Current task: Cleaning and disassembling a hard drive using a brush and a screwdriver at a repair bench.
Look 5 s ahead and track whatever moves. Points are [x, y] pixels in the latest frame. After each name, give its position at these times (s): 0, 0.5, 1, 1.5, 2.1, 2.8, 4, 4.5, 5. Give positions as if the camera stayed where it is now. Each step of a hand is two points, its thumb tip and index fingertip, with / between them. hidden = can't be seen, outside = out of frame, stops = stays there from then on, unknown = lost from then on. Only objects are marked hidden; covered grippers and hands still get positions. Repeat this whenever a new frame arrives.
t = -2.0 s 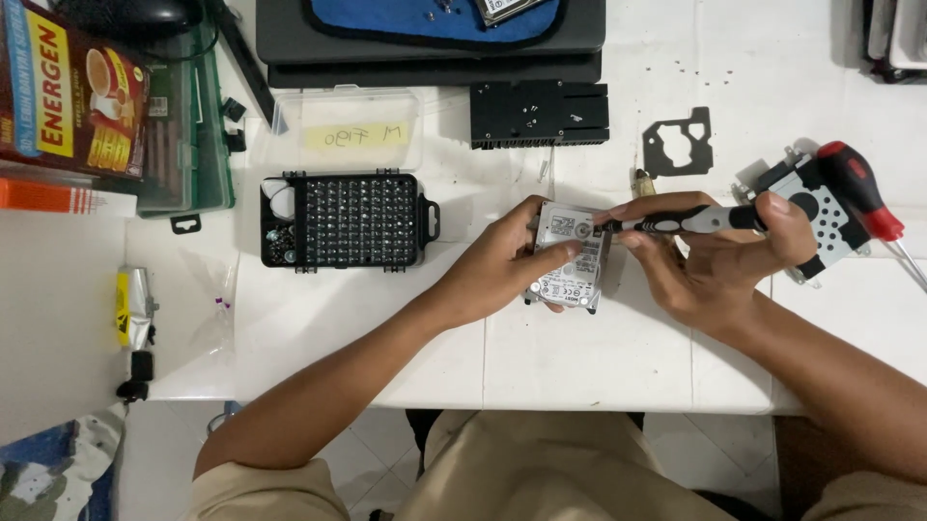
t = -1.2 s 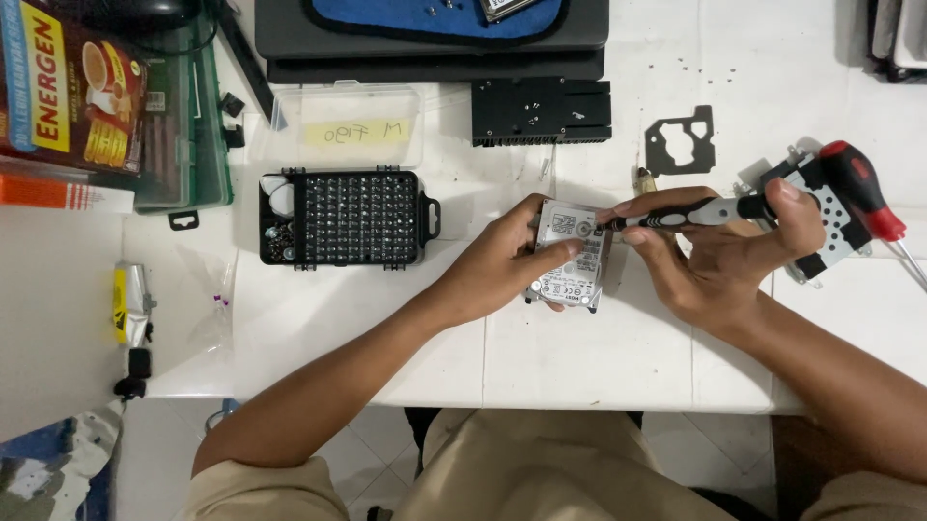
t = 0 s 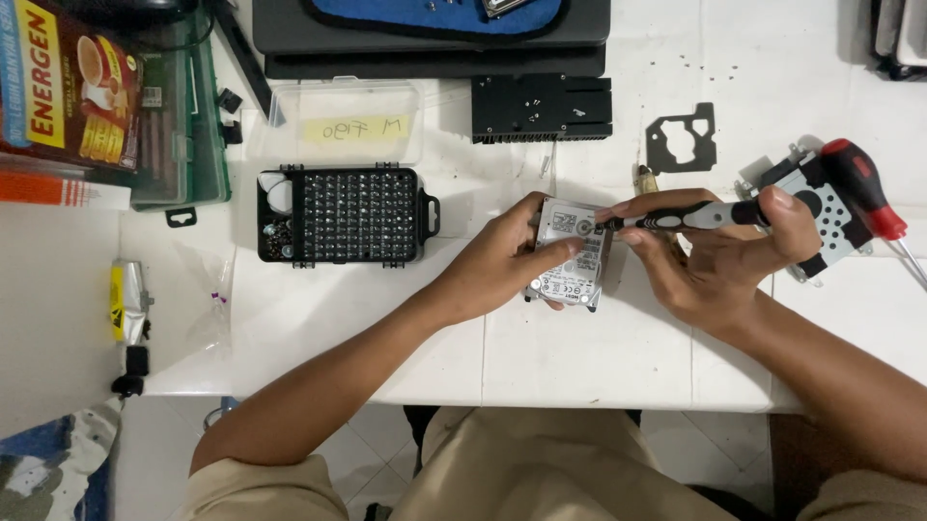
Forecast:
gray and black precision screwdriver: [695, 217] [695, 216] [691, 222] [689, 224] [686, 226] [681, 220] [675, 228] [665, 221] [660, 226]
right hand: [648, 216]/[780, 209] [631, 223]/[766, 201] [623, 241]/[754, 207] [626, 236]/[746, 211] [617, 247]/[745, 220] [629, 244]/[753, 205] [610, 238]/[729, 202] [624, 238]/[704, 182] [617, 244]/[703, 186]

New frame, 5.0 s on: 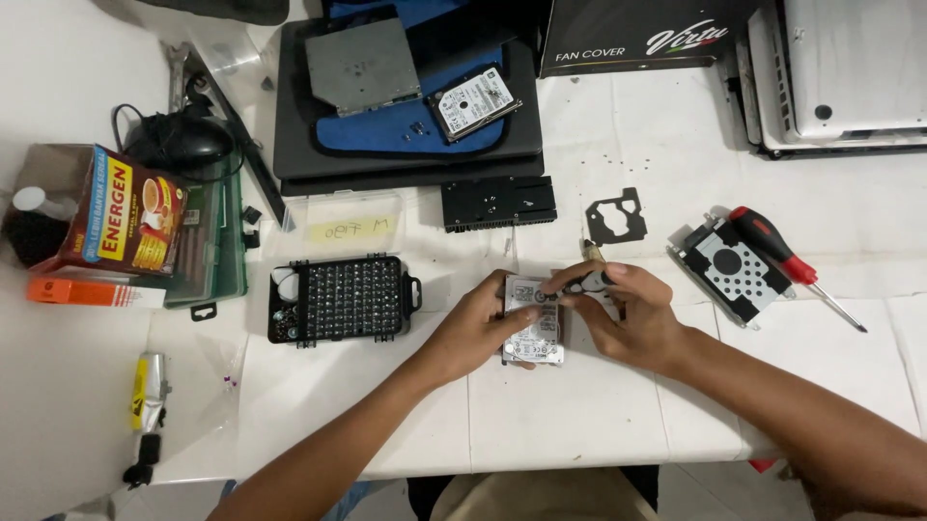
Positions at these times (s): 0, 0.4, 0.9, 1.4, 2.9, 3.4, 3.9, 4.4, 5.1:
gray and black precision screwdriver: [587, 284] [582, 276] [578, 287] [580, 296] [599, 297] [593, 316] [595, 317] [598, 318] [645, 250]
right hand: [561, 302]/[603, 250] [554, 294]/[597, 242] [550, 308]/[594, 256] [552, 309]/[589, 274] [572, 303]/[631, 278] [568, 303]/[579, 307] [573, 307]/[615, 329] [570, 304]/[588, 321] [649, 227]/[633, 252]

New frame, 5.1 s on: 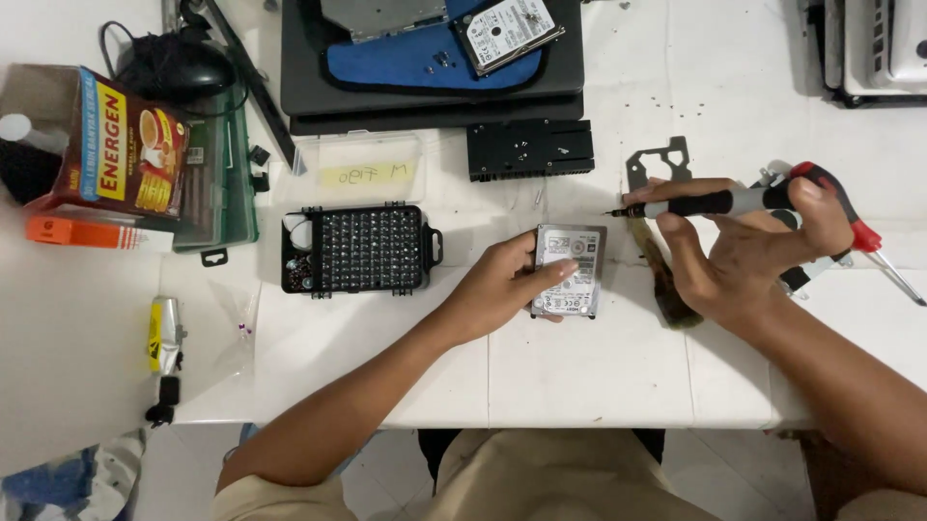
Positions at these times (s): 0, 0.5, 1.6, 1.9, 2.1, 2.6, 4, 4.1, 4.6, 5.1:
hard drive with silver labeled top and black underside: [568, 271] [552, 292] [526, 289] [525, 289] [525, 289] [521, 274] [551, 284] [550, 285] [558, 292] [565, 307]
gray and black precision screwdriver: [710, 203] [586, 58] [477, 82] [470, 90] [464, 95] [526, 78] [628, 230] [628, 227] [631, 217] [616, 231]
left hand: [571, 267]/[577, 254] [579, 292]/[573, 258] [561, 274]/[566, 261] [558, 271]/[564, 263] [558, 272]/[564, 262] [523, 222]/[578, 222] [531, 224]/[604, 235] [531, 226]/[605, 253] [543, 243]/[608, 277] [554, 253]/[623, 296]
right hand: [713, 176]/[701, 203] [575, 57]/[618, 3] [481, 132]/[474, 122] [474, 123]/[485, 124] [473, 116]/[489, 122] [512, 126]/[512, 119] [577, 260]/[570, 243] [576, 262]/[568, 243] [582, 278]/[582, 250] [585, 278]/[587, 270]

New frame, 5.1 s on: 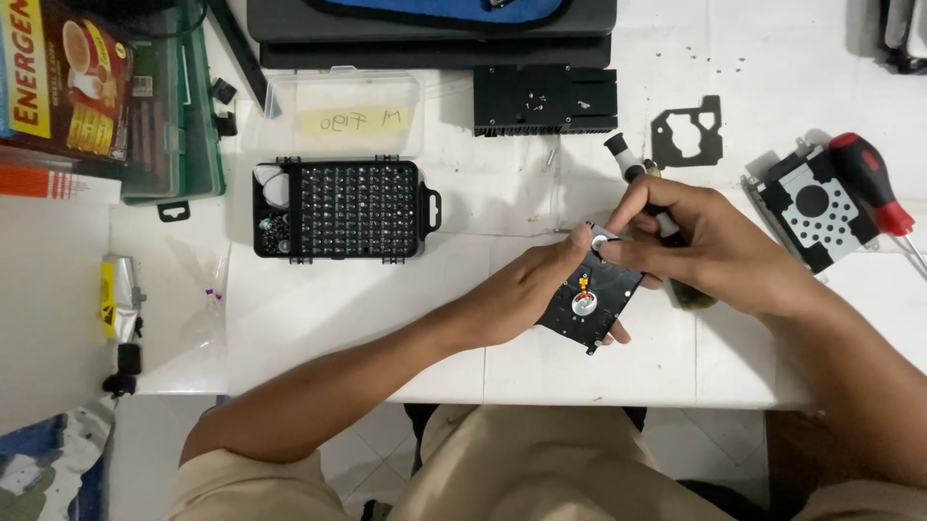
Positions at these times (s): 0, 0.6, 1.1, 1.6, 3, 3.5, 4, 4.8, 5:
gray and black precision screwdriver: [652, 203] [788, 139] [732, 215] [722, 228] [713, 229] [713, 230] [703, 235] [692, 228] [691, 238]
left hand: [587, 227]/[653, 277] [588, 226]/[628, 226] [585, 219]/[635, 222] [586, 218]/[632, 226] [582, 221]/[624, 233] [584, 222]/[625, 232] [584, 227]/[618, 241] [584, 225]/[619, 233] [583, 225]/[611, 238]
right hand: [610, 254]/[613, 245] [741, 169]/[894, 77] [678, 226]/[845, 184] [695, 221]/[771, 221] [696, 211]/[713, 264] [693, 208]/[711, 256] [630, 258]/[775, 219] [660, 239]/[690, 233] [627, 255]/[750, 219]

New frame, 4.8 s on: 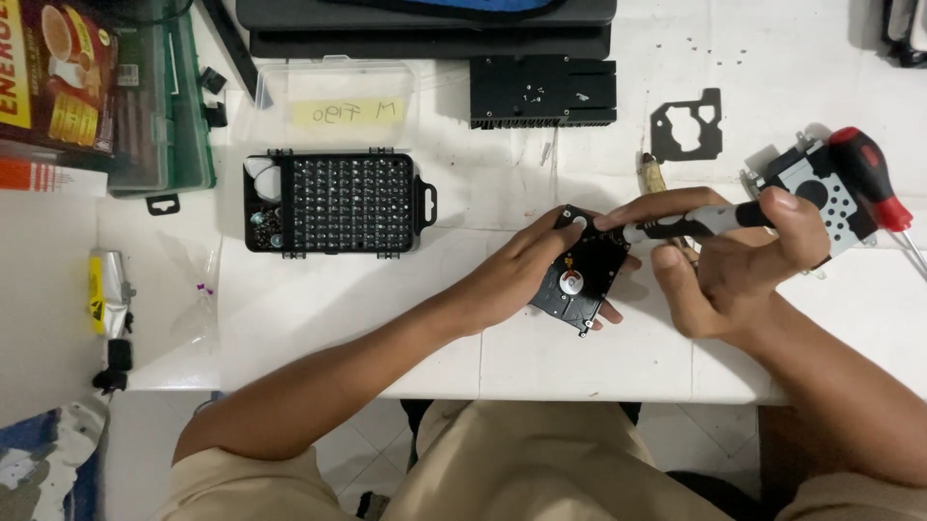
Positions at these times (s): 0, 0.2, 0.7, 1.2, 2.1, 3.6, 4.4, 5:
hard drive with silver labeled top and black underside: [578, 269] [578, 270] [579, 268] [573, 265] [580, 279] [576, 269] [550, 204] [556, 199]
gray and black precision screwdriver: [694, 223] [695, 235] [700, 227] [738, 261] [780, 322] [753, 297] [691, 207] [650, 275]
small wooden-handled paintbrush: [656, 179] [656, 179] [656, 179] [656, 179] [656, 179] [656, 179] [656, 179] [676, 243]
left hand: [583, 220]/[618, 228] [582, 220]/[610, 232] [583, 220]/[620, 219] [575, 216]/[595, 214] [600, 216]/[627, 229] [587, 221]/[606, 219] [566, 199]/[570, 157] [578, 224]/[570, 171]
right hand: [660, 234]/[692, 228] [626, 250]/[754, 215] [647, 238]/[737, 194] [627, 251]/[727, 194] [620, 258]/[690, 227] [630, 253]/[723, 216] [643, 213]/[647, 177] [634, 203]/[703, 222]

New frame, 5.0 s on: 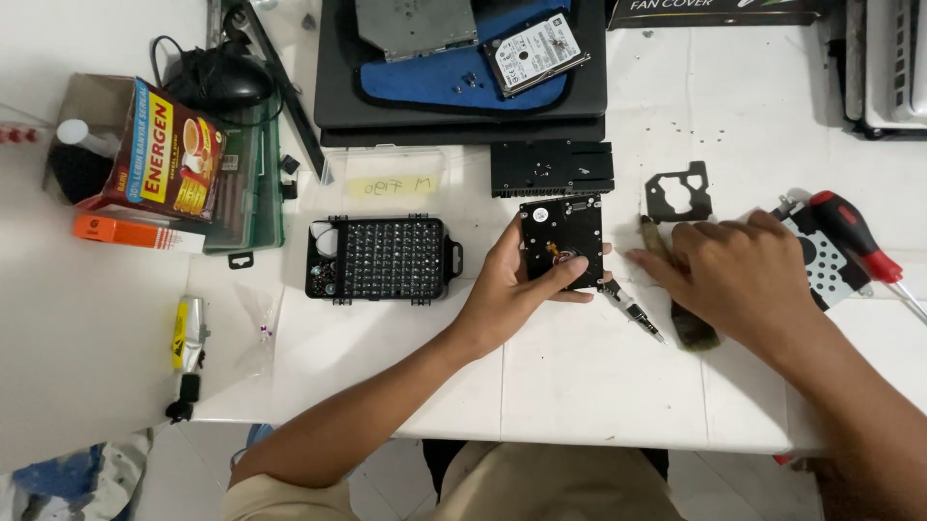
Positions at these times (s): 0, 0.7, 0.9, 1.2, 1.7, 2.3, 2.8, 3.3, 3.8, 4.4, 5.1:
hard drive with silver labeled top and black underside: [561, 245] [565, 252] [569, 262] [563, 263] [557, 268] [565, 282] [563, 273] [560, 271] [571, 265] [563, 259] [582, 271]
small wooden-handled paintbrush: [675, 285] [655, 298] [702, 260] [724, 259] [683, 375] [670, 379] [651, 358] [705, 296] [688, 311] [653, 300] [658, 305]
left hand: [579, 263]/[572, 222] [548, 218]/[554, 207] [541, 237]/[584, 201] [516, 222]/[589, 214] [541, 227]/[590, 212] [553, 231]/[612, 222] [556, 232]/[608, 220] [552, 231]/[603, 211] [565, 254]/[582, 207] [574, 269]/[560, 208] [612, 326]/[582, 202]
right hand: [634, 250]/[698, 266] [641, 285]/[643, 269] [669, 257]/[662, 244] [656, 266]/[650, 252] [608, 329]/[595, 312] [627, 351]/[603, 327] [630, 344]/[615, 320] [649, 304]/[634, 278] [648, 305]/[625, 283] [620, 284]/[626, 287] [629, 294]/[632, 320]

